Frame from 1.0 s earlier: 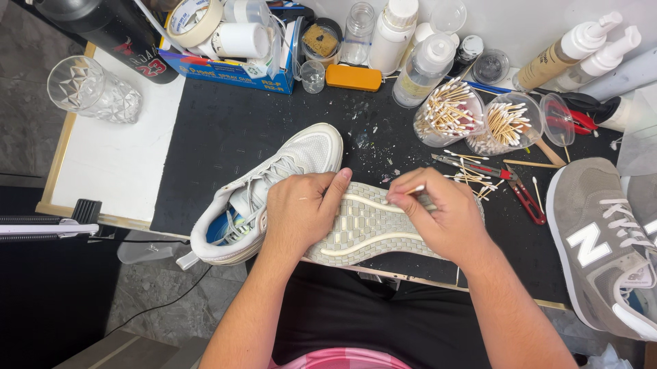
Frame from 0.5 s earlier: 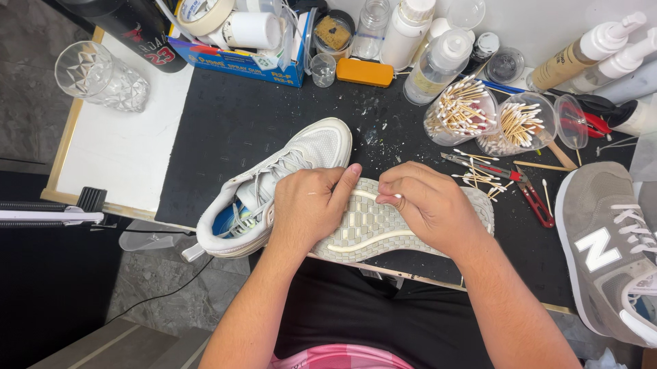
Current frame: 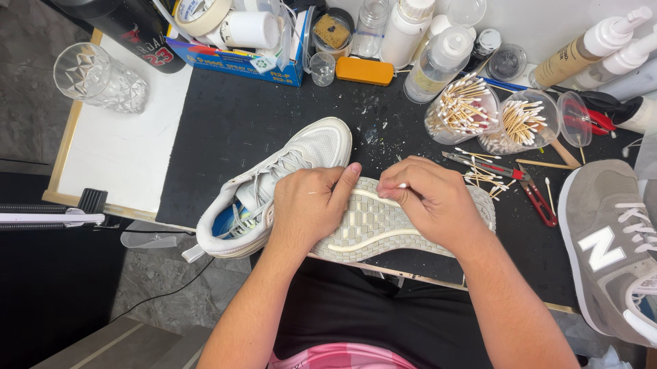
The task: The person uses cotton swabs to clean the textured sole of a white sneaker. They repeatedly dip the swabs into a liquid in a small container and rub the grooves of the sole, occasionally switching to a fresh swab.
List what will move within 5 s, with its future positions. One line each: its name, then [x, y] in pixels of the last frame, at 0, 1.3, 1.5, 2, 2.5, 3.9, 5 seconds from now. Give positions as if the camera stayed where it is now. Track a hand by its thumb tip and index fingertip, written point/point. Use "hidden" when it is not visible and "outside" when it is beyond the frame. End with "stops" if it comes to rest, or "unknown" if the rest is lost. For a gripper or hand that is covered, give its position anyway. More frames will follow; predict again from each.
white sneaker with gray textured sole: [397, 219] [396, 220] [396, 220] [396, 219] [396, 221] [405, 235] [406, 232]
wooden cotton swab: [395, 188] [396, 187] [396, 187] [394, 192] [390, 197] [469, 215] [501, 37]
left hand: [358, 167]/[347, 194] [359, 166]/[347, 195] [359, 166]/[346, 196] [359, 167]/[346, 196] [358, 167]/[345, 202] [372, 181]/[364, 187] [380, 191]/[370, 177]
right hand: [388, 191]/[388, 189] [391, 193]/[392, 190] [391, 193]/[394, 188] [393, 195]/[388, 190] [392, 199]/[389, 195] [450, 216]/[458, 210] [494, 35]/[497, 29]

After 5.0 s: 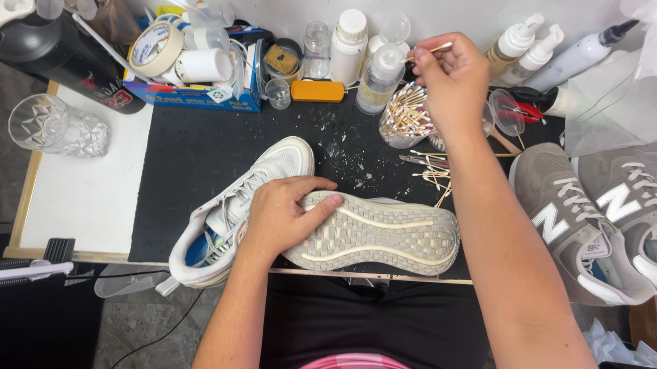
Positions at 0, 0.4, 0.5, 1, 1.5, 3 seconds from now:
wooden cotton swab: [427, 52] [422, 43] [426, 45] [376, 184] [369, 189] [369, 189]
left hand: [340, 199]/[332, 187] [340, 198]/[331, 185] [338, 196]/[331, 186] [331, 186]/[329, 187] stops
right hand: [421, 52]/[422, 46] [414, 43]/[415, 39] [412, 49]/[413, 45] [368, 192]/[369, 188] [362, 197]/[365, 192] [361, 196]/[364, 192]

